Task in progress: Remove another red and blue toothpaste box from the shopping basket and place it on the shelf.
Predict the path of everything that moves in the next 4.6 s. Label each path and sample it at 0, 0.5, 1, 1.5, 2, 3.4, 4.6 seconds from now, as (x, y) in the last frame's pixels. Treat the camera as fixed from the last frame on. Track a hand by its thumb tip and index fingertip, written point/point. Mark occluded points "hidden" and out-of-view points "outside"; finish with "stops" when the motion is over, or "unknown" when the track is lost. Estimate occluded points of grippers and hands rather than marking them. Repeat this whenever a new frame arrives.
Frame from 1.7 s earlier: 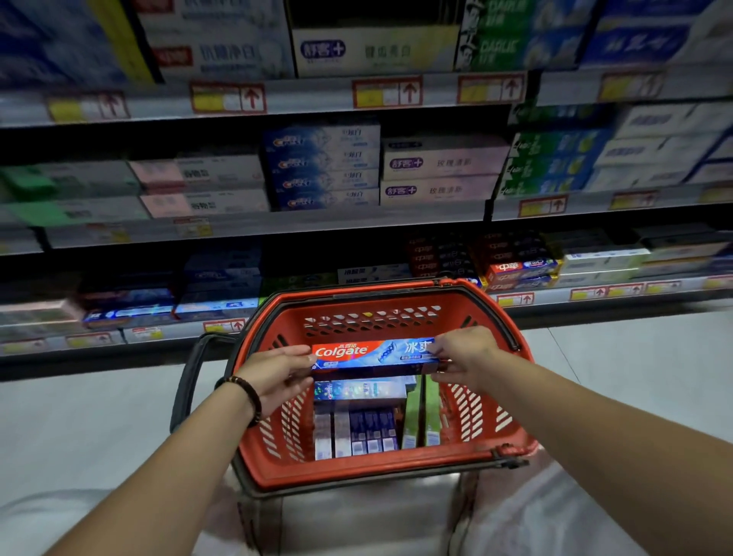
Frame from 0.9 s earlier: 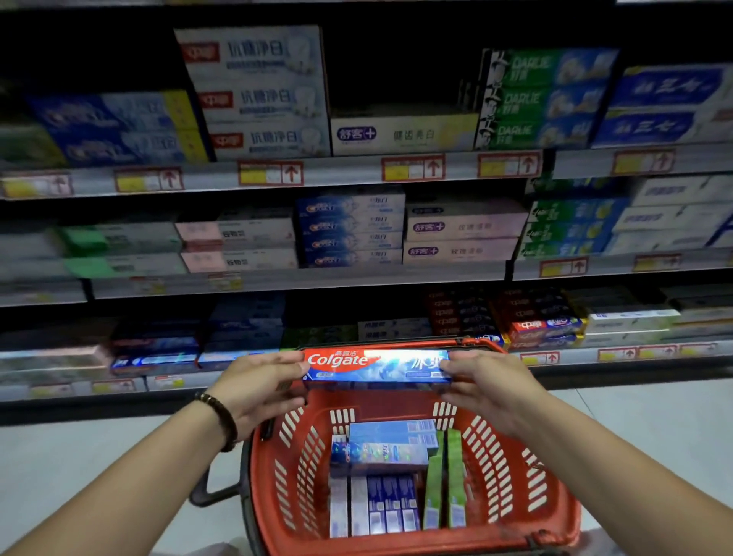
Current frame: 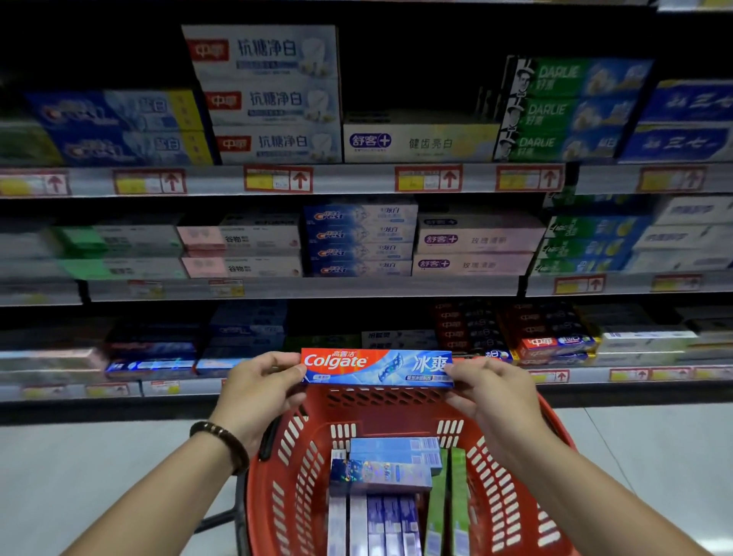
red and blue Colgate toothpaste box: (377, 367) (353, 363) (304, 365) (240, 357) (183, 356) (135, 359) (138, 359)
left hand: (302, 367)/(305, 363) (298, 367)/(291, 359) (248, 363)/(234, 359) (196, 366)/(176, 351) (138, 368)/(121, 351) (107, 369)/(89, 361) (149, 360)/(115, 353)
right hand: (448, 371)/(456, 378) (421, 366)/(425, 357) (376, 369)/(377, 353) (310, 360)/(311, 342) (241, 358)/(248, 344) (170, 368)/(177, 354) (158, 372)/(180, 355)

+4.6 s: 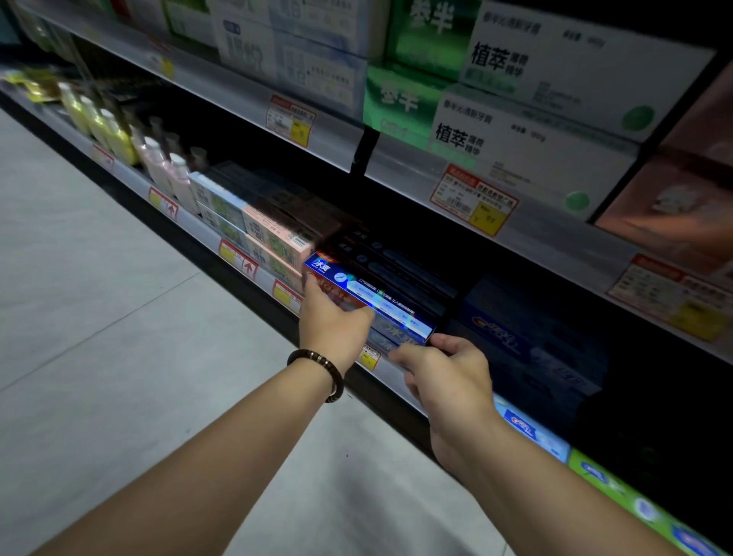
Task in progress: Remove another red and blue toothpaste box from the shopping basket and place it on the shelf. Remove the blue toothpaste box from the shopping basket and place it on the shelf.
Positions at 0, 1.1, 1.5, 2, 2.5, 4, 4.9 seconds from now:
left hand: (371, 308)/(335, 269) (362, 309)/(344, 291) (379, 331)/(362, 327) (446, 372)/(447, 390) outside unknown
right hand: (390, 352)/(424, 336) (442, 365)/(441, 352) (486, 384)/(470, 383) (703, 527)/(692, 520) outside unknown

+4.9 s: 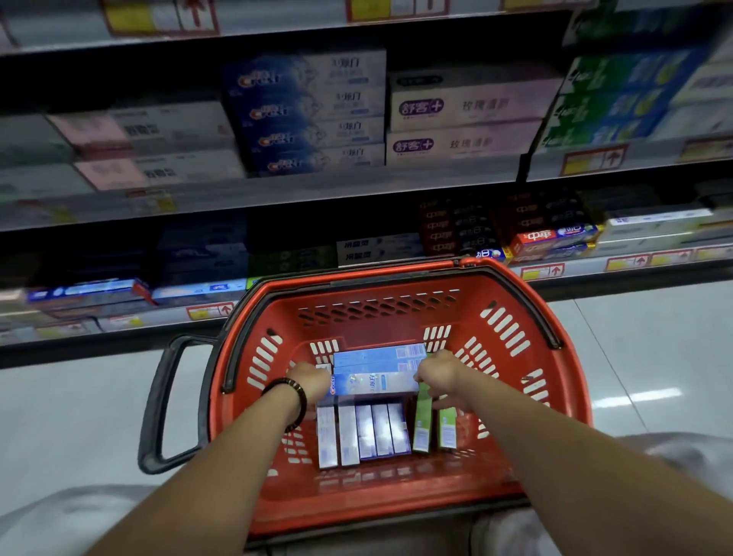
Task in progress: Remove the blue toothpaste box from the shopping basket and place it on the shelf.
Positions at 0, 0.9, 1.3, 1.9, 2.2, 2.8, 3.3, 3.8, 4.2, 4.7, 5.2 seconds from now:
blue and silver Crest toothpaste box: (373, 382) (373, 382) (371, 377) (379, 361) (384, 352) (386, 312) (366, 276) (358, 227) (349, 207) (342, 195) (340, 184)
left hand: (321, 381)/(325, 386) (321, 387)/(329, 388) (327, 386)/(325, 387) (327, 375)/(327, 356) (325, 362)/(321, 354) (312, 321)/(307, 307) (305, 306)/(282, 276) (282, 262)/(263, 221) (271, 244)/(253, 206) (258, 217)/(245, 203) (245, 197)/(252, 209)
right hand: (420, 377)/(422, 371) (420, 385)/(413, 381) (422, 380)/(417, 376) (432, 365)/(431, 363) (442, 349)/(441, 339) (463, 298)/(462, 289) (444, 275)/(447, 260) (435, 253)/(446, 220) (432, 228)/(441, 188) (437, 194)/(443, 179) (431, 195)/(439, 177)

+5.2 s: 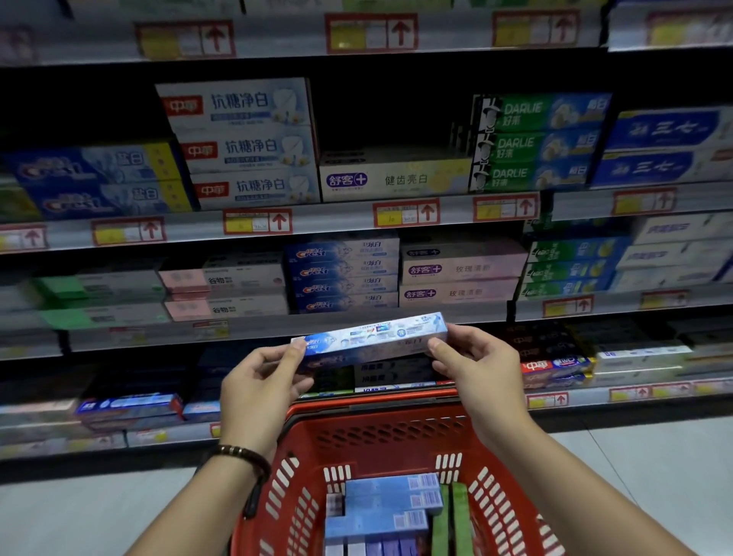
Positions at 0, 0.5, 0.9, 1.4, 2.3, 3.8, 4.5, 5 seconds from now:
blue and silver Crest toothpaste box: (369, 339) (366, 335) (352, 294) (345, 262) (346, 256) (343, 250) stops
left hand: (299, 343)/(301, 350) (305, 354)/(291, 331) (286, 310)/(281, 286) (290, 272)/(282, 257) (293, 257)/(274, 250) (288, 259)/(289, 256) (292, 271)/(285, 261) (293, 271)/(286, 262)
right hand: (434, 342)/(439, 329) (432, 340)/(440, 317) (412, 300)/(418, 283) (398, 262)/(402, 250) (396, 252)/(403, 250) (401, 253)/(402, 250) (405, 262)/(409, 258) (406, 263)/(404, 260)

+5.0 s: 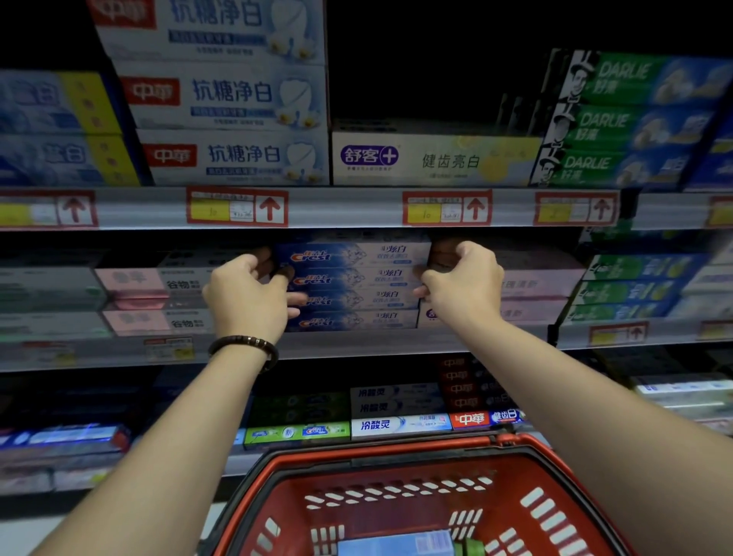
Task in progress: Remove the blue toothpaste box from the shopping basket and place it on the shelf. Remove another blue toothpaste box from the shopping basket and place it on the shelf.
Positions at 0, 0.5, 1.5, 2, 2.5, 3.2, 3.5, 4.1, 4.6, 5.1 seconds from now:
left hand: (284, 276)/(275, 264) (268, 264)/(253, 253) (324, 421)/(325, 421) (330, 522)/(330, 523) outside outside outside outside outside outside
right hand: (436, 275)/(434, 271) (438, 271)/(455, 256) (456, 407)/(450, 405) (456, 507)/(456, 511) (468, 550)/(467, 555) outside outside outside outside outside

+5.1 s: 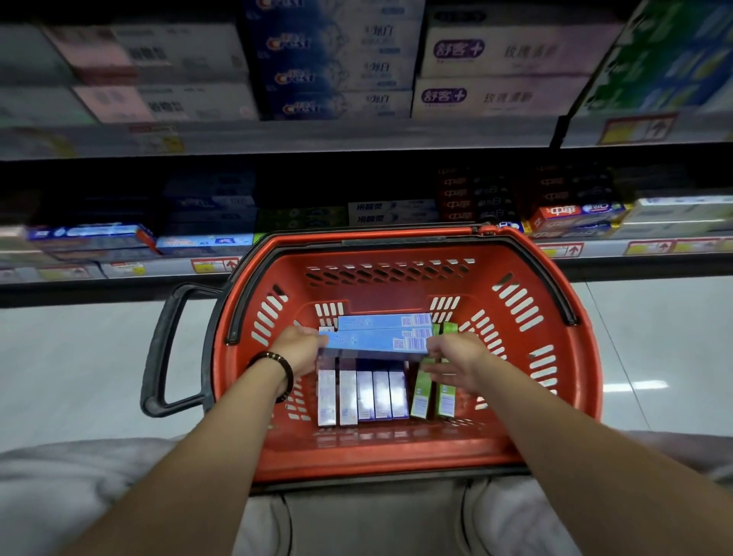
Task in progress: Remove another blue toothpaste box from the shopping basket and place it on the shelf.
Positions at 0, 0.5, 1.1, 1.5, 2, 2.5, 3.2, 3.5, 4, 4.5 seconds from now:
light blue Crest toothpaste box: (376, 342) (386, 343) (388, 320) (388, 275) (394, 246) (388, 228) (380, 241) (382, 244) (382, 229) (381, 226)
left hand: (324, 340)/(325, 340) (327, 347)/(321, 337) (310, 313)/(304, 306) (295, 265)/(290, 259) (296, 244)/(296, 245) (289, 231)/(284, 225) (286, 240)/(291, 253) (285, 226)/(284, 236) (288, 244)/(291, 231) (276, 211)/(285, 232)
right hand: (429, 353)/(427, 349) (443, 355)/(448, 339) (457, 315)/(469, 301) (470, 261)/(480, 253) (476, 223)/(484, 226) (485, 225)/(488, 220) (475, 229)/(475, 230) (474, 219)/(473, 233) (479, 227)/(475, 232) (480, 210)/(473, 221)

